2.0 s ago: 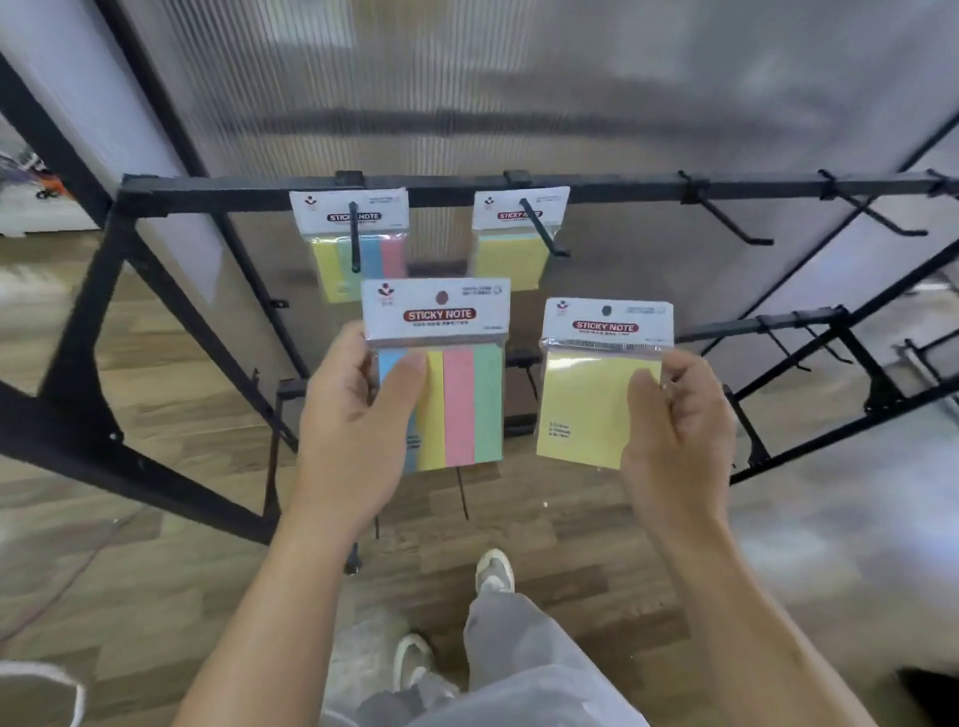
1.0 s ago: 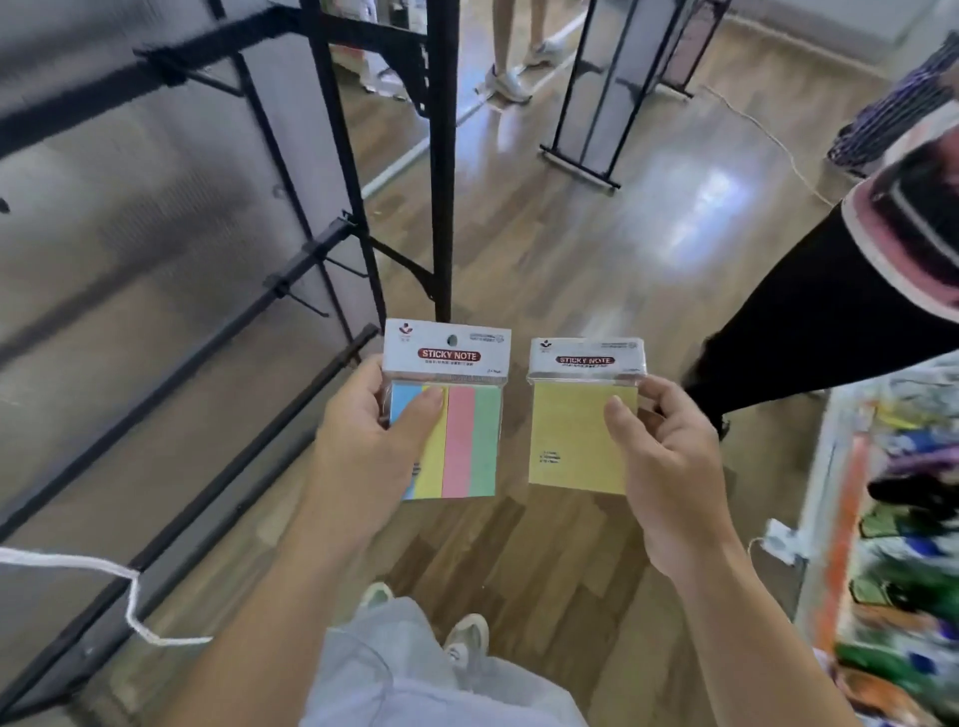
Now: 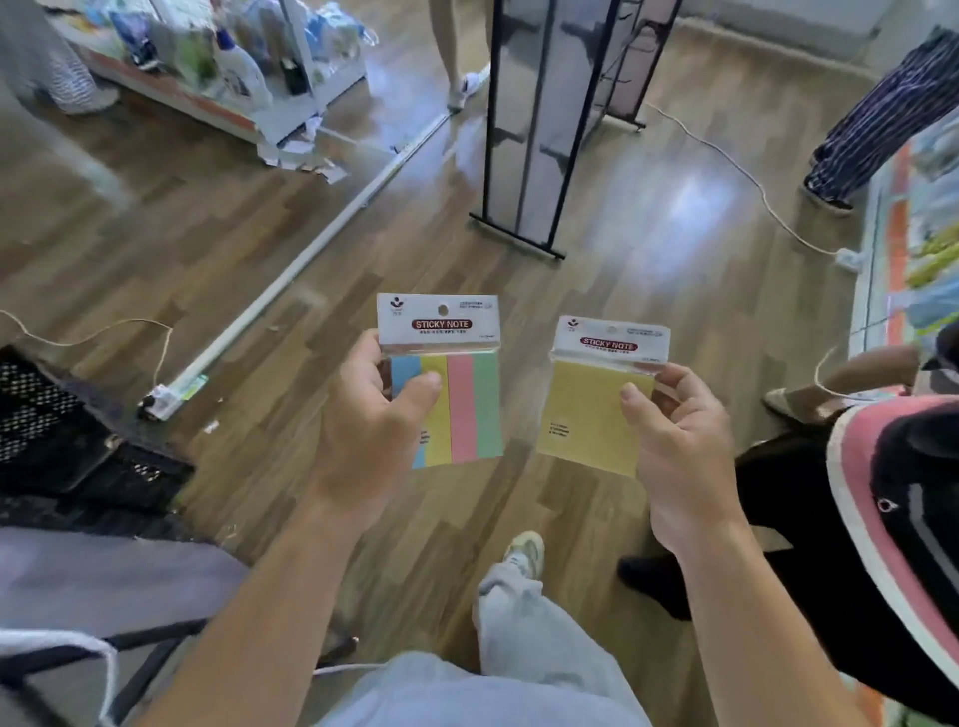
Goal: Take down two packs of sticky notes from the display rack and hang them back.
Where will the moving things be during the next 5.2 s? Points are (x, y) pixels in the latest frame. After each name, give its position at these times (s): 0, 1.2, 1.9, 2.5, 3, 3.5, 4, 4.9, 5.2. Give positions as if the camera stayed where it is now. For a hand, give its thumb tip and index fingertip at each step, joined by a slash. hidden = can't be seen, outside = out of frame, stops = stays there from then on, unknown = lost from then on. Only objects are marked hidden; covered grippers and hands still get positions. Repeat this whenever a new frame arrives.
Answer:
multicolor sticky note pack (blue, yellow, pink, green): (441, 378) outside outside outside outside outside outside outside outside
yellow sticky note pack: (602, 394) (765, 11) outside outside outside outside outside outside outside
left hand: (437, 377)/(442, 336) outside outside outside outside outside outside outside outside
right hand: (625, 382)/(631, 364) outside outside outside outside outside outside outside outside

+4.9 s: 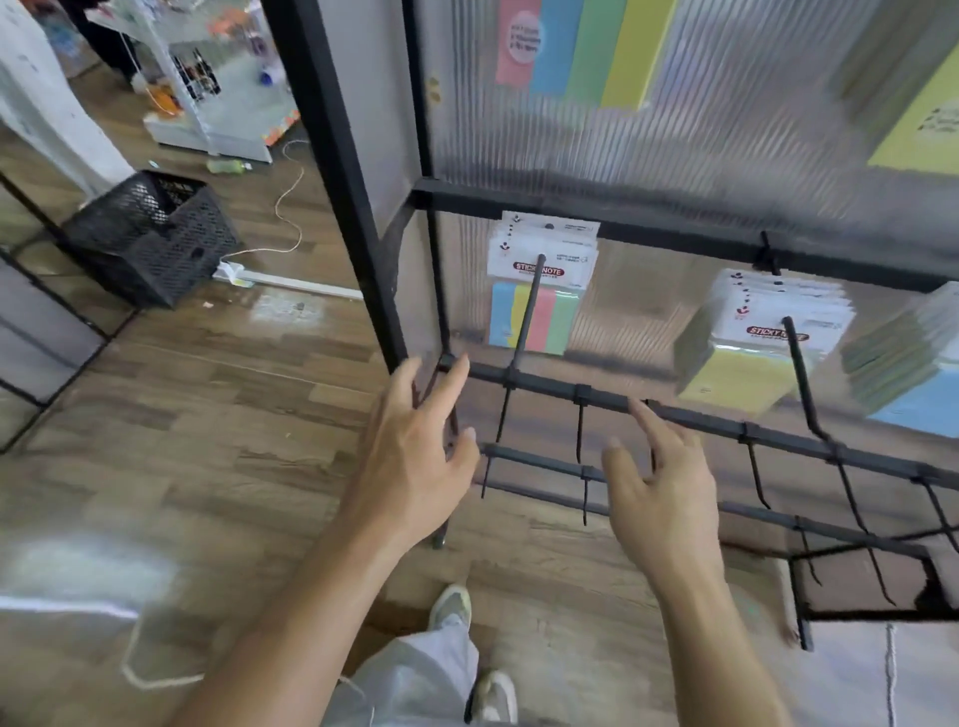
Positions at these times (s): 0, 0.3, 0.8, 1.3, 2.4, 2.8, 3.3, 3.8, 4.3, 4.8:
left hand: (470, 421)/(464, 345) (349, 494)/(337, 425) (0, 491)/outside outside outside outside outside outside outside outside
right hand: (614, 436)/(630, 385) (455, 480)/(473, 425) (82, 431)/(118, 390) outside outside outside outside outside outside outside

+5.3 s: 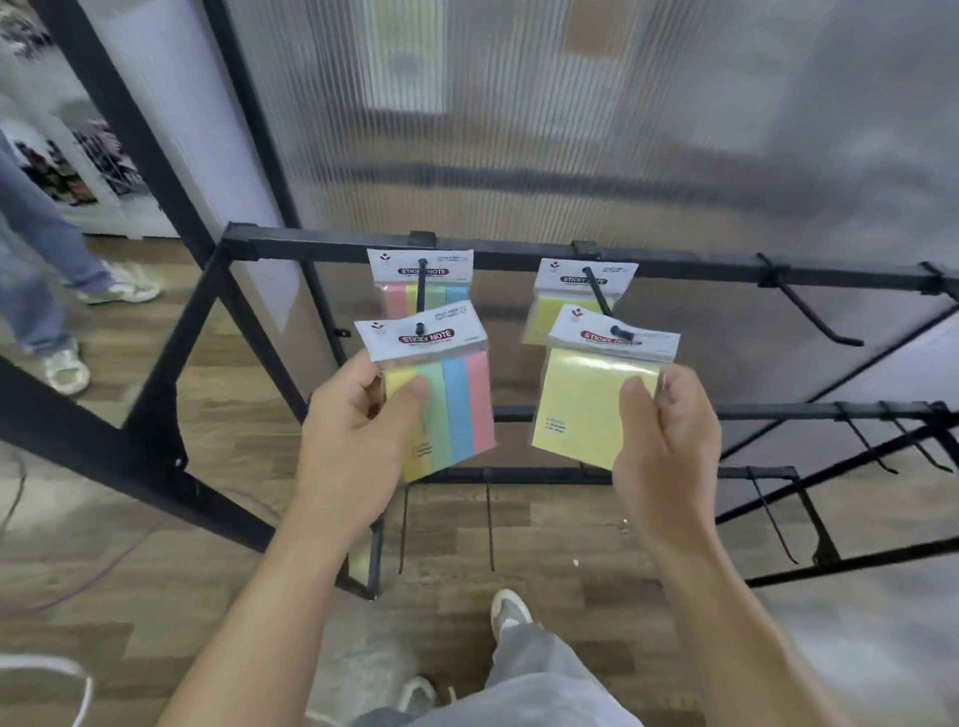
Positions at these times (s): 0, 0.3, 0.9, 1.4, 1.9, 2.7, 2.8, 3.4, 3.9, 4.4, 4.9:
multicolor sticky note pack (yellow, green, blue, pink): (432, 390) (500, 459) outside outside outside outside outside outside outside outside outside
yellow sticky note pack: (601, 390) (660, 461) outside outside outside outside outside outside outside outside outside
left hand: (417, 372)/(434, 333) (482, 438)/(512, 410) outside outside outside outside outside outside outside outside outside
right hand: (632, 378)/(619, 391) (687, 459)/(674, 461) outside outside outside outside outside outside outside outside outside

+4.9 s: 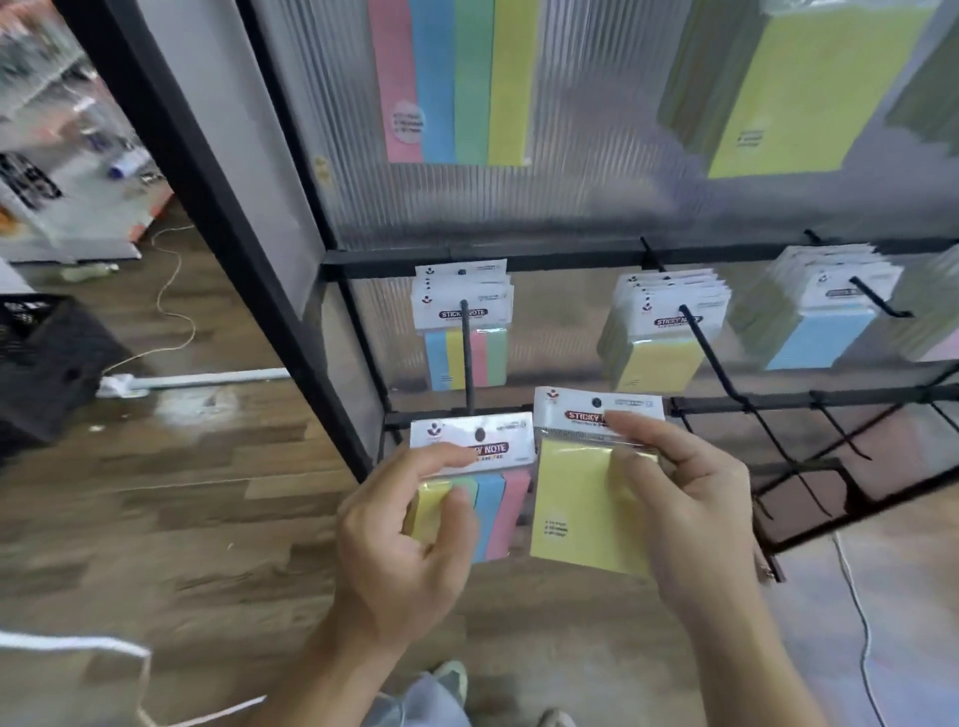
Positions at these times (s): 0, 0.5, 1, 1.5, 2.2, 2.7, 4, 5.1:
multicolor sticky note pack (yellow, green, blue, pink): (472, 489) (477, 473) (487, 473) (480, 458) (487, 347) (481, 353) hidden hidden
yellow sticky note pack: (596, 480) (704, 484) (745, 479) (728, 463) (681, 352) (694, 352) hidden hidden
left hand: (459, 479)/(469, 446) (451, 459)/(457, 407) (460, 457)/(446, 388) (458, 444)/(445, 378) (472, 388)/(445, 293) (478, 464)/(444, 383) outside outside
right hand: (621, 452)/(597, 423) (717, 457)/(706, 406) (742, 458)/(753, 408) (735, 454)/(743, 393) (681, 391)/(692, 307) (603, 453)/(601, 389) outside outside

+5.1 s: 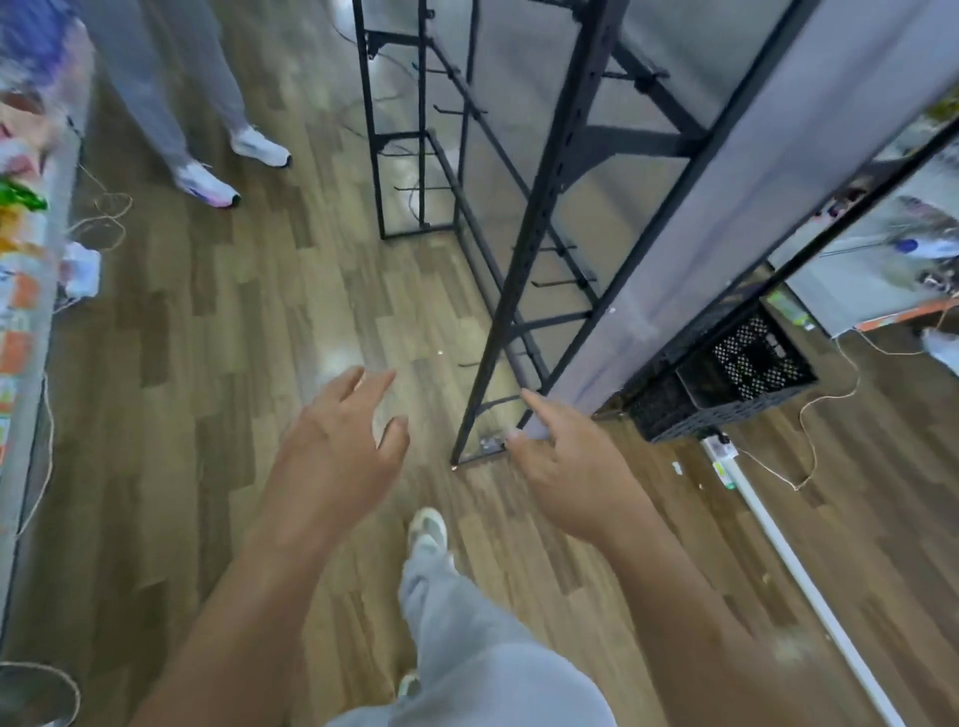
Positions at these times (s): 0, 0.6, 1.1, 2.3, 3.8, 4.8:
multicolor sticky note pack (pink, yellow, green, blue): hidden outside outside outside outside (356, 188)
yellow sticky note pack: hidden outside outside outside outside (260, 238)
left hand: (400, 411)/(390, 360) (303, 93)/(305, 73) outside outside outside (353, 183)/(380, 205)
right hand: (509, 420)/(518, 379) (372, 94)/(401, 88) outside outside outside (263, 251)/(272, 263)

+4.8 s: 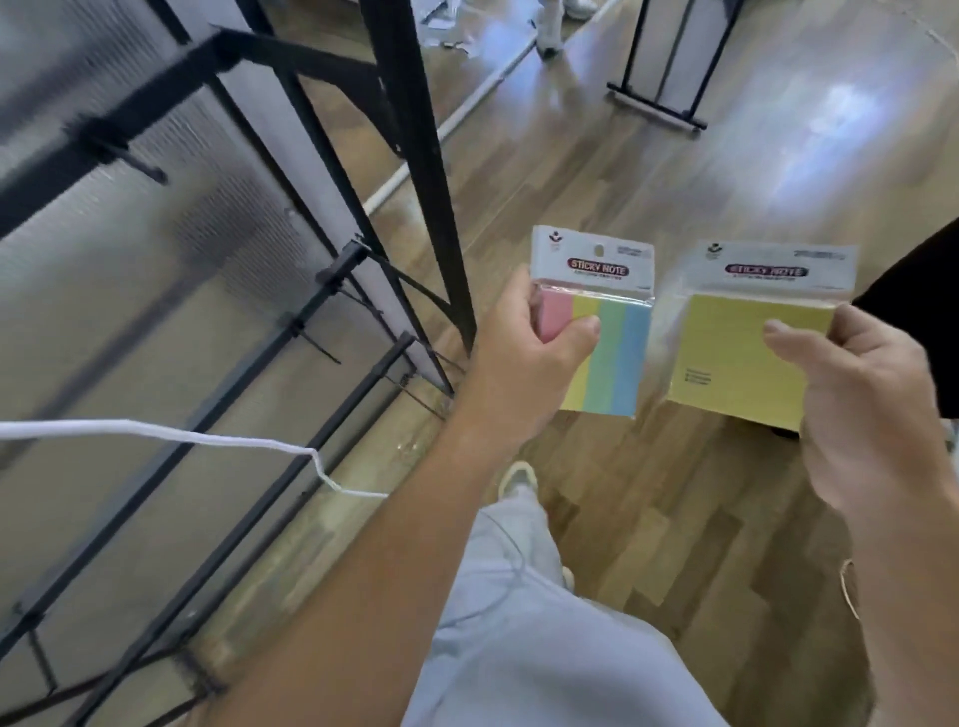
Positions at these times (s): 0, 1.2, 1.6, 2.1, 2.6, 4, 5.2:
multicolor sticky note pack (pink, yellow, green, blue): (590, 321) outside outside outside outside outside outside
yellow sticky note pack: (758, 334) outside outside outside outside outside outside
left hand: (597, 317)/(588, 282) outside outside outside outside outside outside
right hand: (765, 320)/(752, 320) outside outside outside outside outside outside

